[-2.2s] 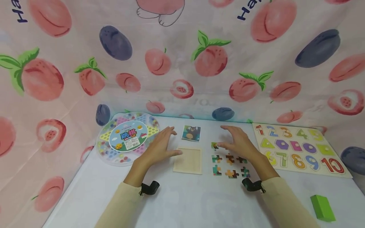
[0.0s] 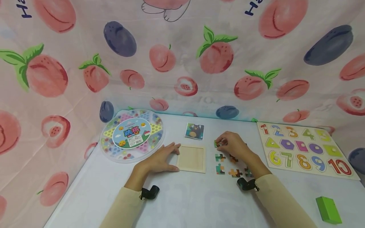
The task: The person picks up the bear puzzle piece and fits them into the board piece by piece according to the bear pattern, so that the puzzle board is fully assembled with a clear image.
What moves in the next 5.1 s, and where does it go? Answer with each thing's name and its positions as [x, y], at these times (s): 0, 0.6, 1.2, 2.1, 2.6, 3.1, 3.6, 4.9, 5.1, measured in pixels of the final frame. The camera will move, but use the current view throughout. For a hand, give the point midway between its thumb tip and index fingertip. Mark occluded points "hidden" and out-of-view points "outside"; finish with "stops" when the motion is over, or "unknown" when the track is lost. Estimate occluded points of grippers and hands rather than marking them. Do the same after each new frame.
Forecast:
yellow-green corner puzzle piece: [217, 144] [208, 144] [192, 149] [185, 149] stops
right hand: [217, 146] [209, 144] [194, 149] [186, 150] [185, 150] [185, 150] [186, 150] [209, 136] [220, 134]

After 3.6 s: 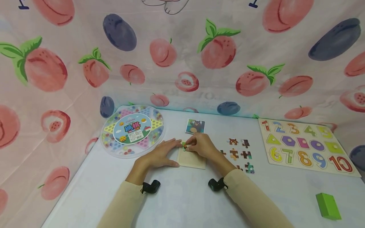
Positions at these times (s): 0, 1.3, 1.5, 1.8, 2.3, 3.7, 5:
brown bear-face puzzle piece: [233, 141] [233, 141] [233, 141] [233, 141] [233, 141] [232, 136] [195, 143]
right hand: [186, 147] [210, 133] [221, 130] [232, 133] [234, 140] [233, 136] [196, 143]

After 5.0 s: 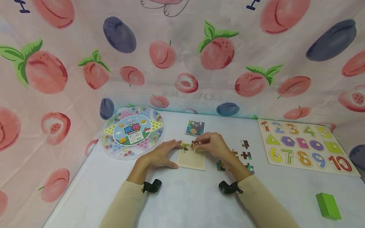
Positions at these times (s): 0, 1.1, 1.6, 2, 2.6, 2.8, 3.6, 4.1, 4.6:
right hand: [196, 144] [193, 149] [193, 149] [193, 149] [197, 145] [203, 140] [240, 134] [245, 141] [245, 143]

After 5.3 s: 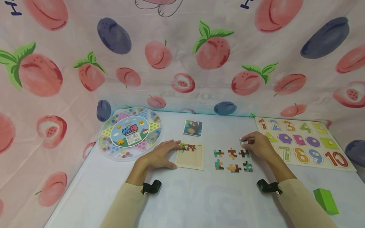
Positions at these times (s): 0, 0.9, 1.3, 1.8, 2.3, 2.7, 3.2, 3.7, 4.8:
dark brown and white corner puzzle piece: [244, 142] [243, 137] [238, 136] [221, 140] [206, 144] [198, 146] stops
right hand: [242, 143] [242, 138] [238, 136] [223, 139] [206, 144] [199, 147] [198, 149] stops

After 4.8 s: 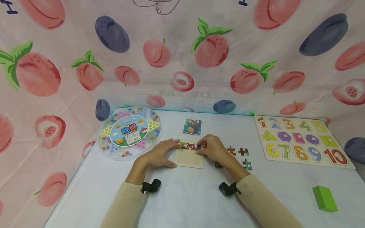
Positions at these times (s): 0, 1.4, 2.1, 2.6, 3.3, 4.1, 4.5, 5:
teal and brown edge puzzle piece: [218, 152] [218, 152] [218, 152] [217, 152] [217, 146] [206, 148] [195, 148] [188, 149]
right hand: [197, 149] [222, 141] [219, 151] [219, 152] [219, 146] [207, 148] [198, 149] [190, 151]

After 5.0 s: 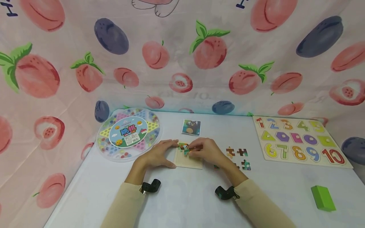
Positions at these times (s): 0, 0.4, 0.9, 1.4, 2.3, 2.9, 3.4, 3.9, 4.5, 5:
teal and brown edge puzzle piece: [187, 150] [183, 152] stops
right hand: [189, 151] [184, 153] [183, 153] [183, 154] [183, 154] [183, 154] [190, 147] [212, 139] [230, 144] [230, 150]

